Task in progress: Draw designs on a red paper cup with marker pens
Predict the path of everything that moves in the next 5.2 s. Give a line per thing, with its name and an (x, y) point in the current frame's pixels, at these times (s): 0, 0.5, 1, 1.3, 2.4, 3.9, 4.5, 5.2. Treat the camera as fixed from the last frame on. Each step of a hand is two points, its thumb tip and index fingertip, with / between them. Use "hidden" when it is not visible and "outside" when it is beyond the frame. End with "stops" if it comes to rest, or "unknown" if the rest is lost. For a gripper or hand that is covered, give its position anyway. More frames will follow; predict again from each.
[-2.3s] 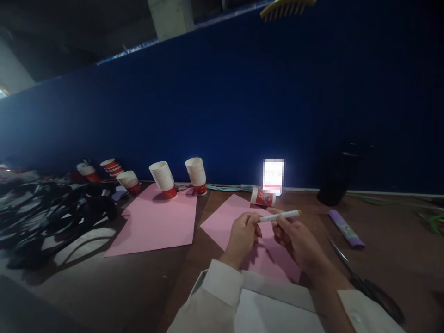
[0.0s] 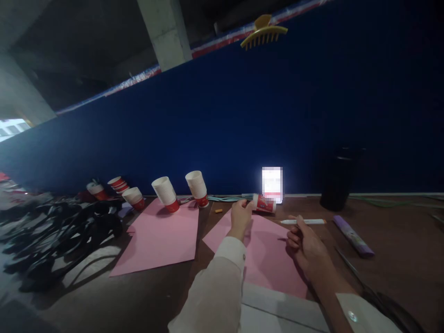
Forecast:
red patterned paper cup: (264, 204) (271, 208) (283, 228) (281, 228) (279, 225) (282, 231) (268, 223) (270, 232)
white marker with orange end: (304, 222) (313, 227) (308, 231) (309, 232) hidden (302, 229) (307, 226) (308, 227)
left hand: (252, 203)/(252, 206) (264, 211)/(262, 216) (289, 245)/(289, 240) (281, 239)/(282, 234) (264, 230)/(269, 230) (272, 237)/(277, 231) (261, 230)/(265, 226) (256, 230)/(257, 233)
right hand: (294, 214)/(291, 219) (298, 215)/(301, 213) (293, 216)/(288, 213) (292, 215)/(287, 213) (292, 215)/(284, 215) (287, 217)/(287, 211) (293, 217)/(295, 211) (288, 219)/(292, 215)

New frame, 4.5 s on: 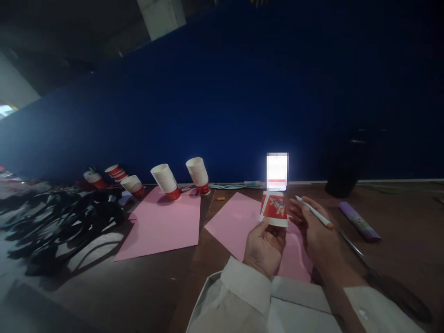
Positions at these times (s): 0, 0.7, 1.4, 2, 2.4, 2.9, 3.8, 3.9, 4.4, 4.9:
red patterned paper cup: (274, 209) (276, 218) (288, 216) (286, 217) (286, 212) (272, 207) (283, 211) (288, 214) (279, 210) (277, 211)
left hand: (267, 216)/(271, 212) (261, 216)/(262, 219) (275, 217)/(283, 215) (267, 214)/(278, 213) (271, 217)/(278, 212) (271, 217)/(270, 212) (269, 218)/(274, 215) (272, 221)/(278, 219) (268, 216)/(274, 213) (270, 217)/(274, 213)
right hand: (300, 203)/(302, 198) (295, 205)/(298, 201) (304, 200)/(296, 202) (291, 206)/(289, 202) (297, 203)/(295, 200) (302, 206)/(299, 201) (297, 202)/(296, 201) (296, 203)/(292, 201) (302, 202)/(306, 201) (295, 203)/(300, 200)

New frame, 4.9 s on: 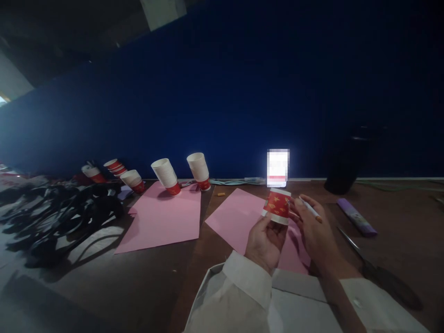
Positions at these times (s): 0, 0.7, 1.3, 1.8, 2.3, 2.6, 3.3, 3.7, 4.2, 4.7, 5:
red patterned paper cup: (277, 206) (278, 205) (267, 204) stops
white marker with orange end: (310, 209) (313, 208) (303, 218) (305, 218) (300, 217) stops
right hand: (296, 199)/(300, 195) (302, 199)/(305, 193) (285, 209)/(284, 203) (283, 209)/(283, 208) (280, 212)/(281, 210) stops

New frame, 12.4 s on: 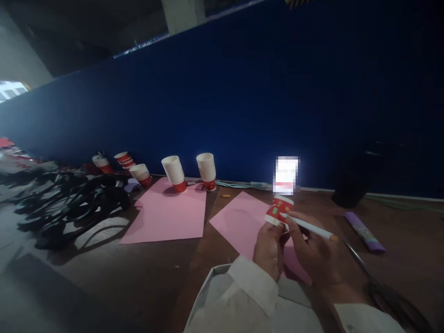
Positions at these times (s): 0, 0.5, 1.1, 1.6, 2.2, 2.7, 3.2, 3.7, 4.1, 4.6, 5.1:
left hand: (288, 224)/(289, 220) (290, 224)/(290, 221) (289, 222)/(289, 220) (287, 222)/(287, 220) (283, 220)/(283, 218) (283, 220)/(282, 217) (282, 220)/(280, 218) stops

